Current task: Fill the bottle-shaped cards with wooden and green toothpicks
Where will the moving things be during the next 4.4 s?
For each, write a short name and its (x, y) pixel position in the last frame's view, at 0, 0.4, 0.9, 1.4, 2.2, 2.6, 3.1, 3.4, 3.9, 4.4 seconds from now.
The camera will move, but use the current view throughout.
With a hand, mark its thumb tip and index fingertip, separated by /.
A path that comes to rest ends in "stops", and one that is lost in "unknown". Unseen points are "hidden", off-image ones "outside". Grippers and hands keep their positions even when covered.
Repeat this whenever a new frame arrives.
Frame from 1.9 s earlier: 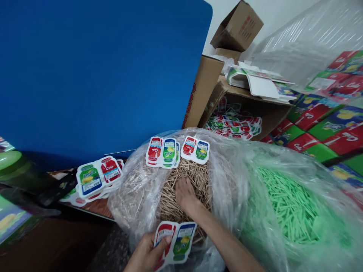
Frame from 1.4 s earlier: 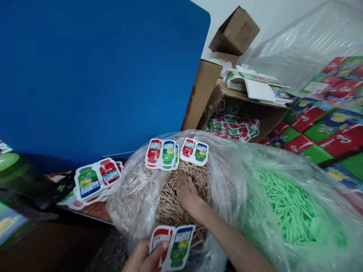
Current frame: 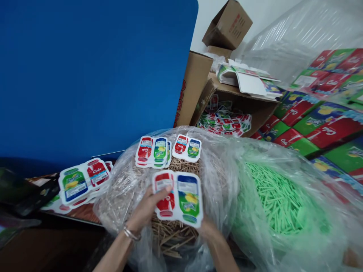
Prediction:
red and green bottle-shaped card: (177, 198) (153, 227) (192, 255) (161, 232) (155, 224) (154, 222) (165, 229) (164, 232) (166, 231) (167, 230)
bunch of wooden toothpicks: hidden (181, 207) (180, 208) (196, 209) (192, 219) (194, 222) (192, 229) (194, 230) stops
left hand: (173, 189)/(177, 190) (150, 213)/(151, 217) (187, 244)/(180, 263) (161, 220)/(158, 230) (157, 213)/(153, 221) (153, 213)/(151, 220) (163, 217)/(163, 227) (162, 215)/(164, 217) (167, 218)/(163, 226) (166, 215)/(164, 223)

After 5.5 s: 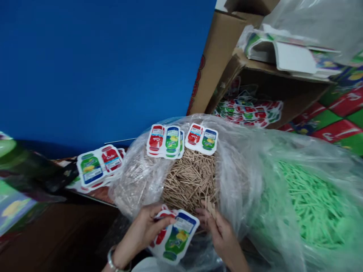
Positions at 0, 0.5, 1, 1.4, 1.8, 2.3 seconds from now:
red and green bottle-shaped card: (172, 235) (185, 246) (181, 248) (183, 246) (180, 252) (185, 251)
bunch of wooden toothpicks: (209, 210) (203, 208) (202, 218) (210, 225) (194, 217) (198, 223)
left hand: (174, 218)/(171, 223) (191, 239)/(188, 233) (191, 234)/(187, 231) (191, 234)/(186, 231) (190, 235)/(191, 232) (186, 231)/(178, 242)
right hand: (207, 213)/(200, 201) (196, 202)/(184, 199) (189, 218)/(179, 227) (195, 224)/(184, 222) (184, 218)/(173, 216) (207, 227)/(209, 192)

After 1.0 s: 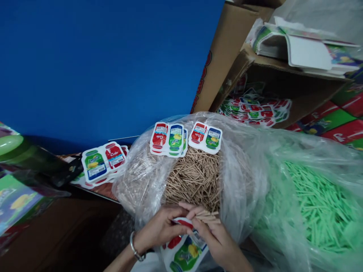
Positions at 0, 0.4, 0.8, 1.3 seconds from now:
bunch of wooden toothpicks: (206, 218) (215, 225) (199, 216) (202, 223)
left hand: (195, 232)/(190, 229) (195, 233)/(189, 230) (193, 233)/(194, 230) (190, 230)/(181, 240)
right hand: (194, 217)/(183, 225) (200, 223)/(188, 221) (188, 217)/(177, 215) (212, 227)/(215, 192)

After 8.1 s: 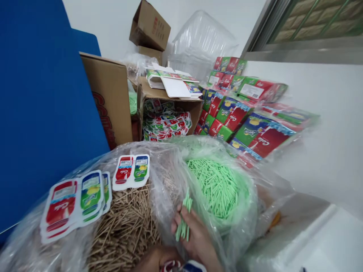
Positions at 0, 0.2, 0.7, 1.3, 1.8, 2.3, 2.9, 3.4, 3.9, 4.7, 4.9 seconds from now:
red and green bottle-shaped card: (184, 267) (170, 268) (150, 263) outside outside outside (151, 266) (142, 263) (137, 244) (77, 219) (76, 203)
bunch of green toothpicks: (184, 218) (177, 221) (182, 224) (175, 227) (180, 231) (179, 233) hidden hidden hidden hidden hidden
left hand: outside (170, 262)/(166, 268) (156, 254)/(147, 267) outside outside/(168, 267) outside/(169, 269) (158, 268)/(159, 261) (142, 269)/(143, 257) (119, 251)/(127, 238) (53, 208)/(60, 203) (57, 192)/(52, 177)
right hand: (182, 210)/(177, 211) (174, 217)/(171, 221) (178, 219)/(176, 221) (170, 222)/(164, 234) (178, 228)/(171, 235) (177, 230)/(170, 236) (164, 269)/(155, 243) (156, 254)/(152, 250) (152, 232)/(147, 231) (87, 209)/(86, 206) (80, 189)/(89, 187)

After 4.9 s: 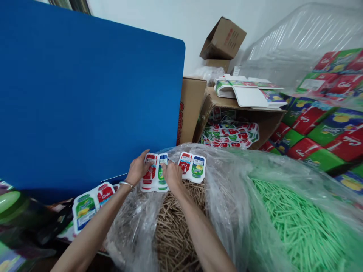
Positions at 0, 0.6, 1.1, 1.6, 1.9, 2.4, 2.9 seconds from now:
red and green bottle-shaped card: (192, 166) (191, 165) (197, 147) (179, 270) outside outside outside
left hand: (152, 160)/(150, 151) (185, 155)/(182, 153) (187, 147)/(188, 145) (174, 256)/outside (166, 256)/outside (169, 271)/outside outside
right hand: (163, 164)/(166, 164) (191, 234)/(184, 228) (234, 253)/(225, 241) (188, 256)/(181, 257) (187, 242)/(181, 253) (197, 221)/(185, 214) (184, 216)/(180, 214)

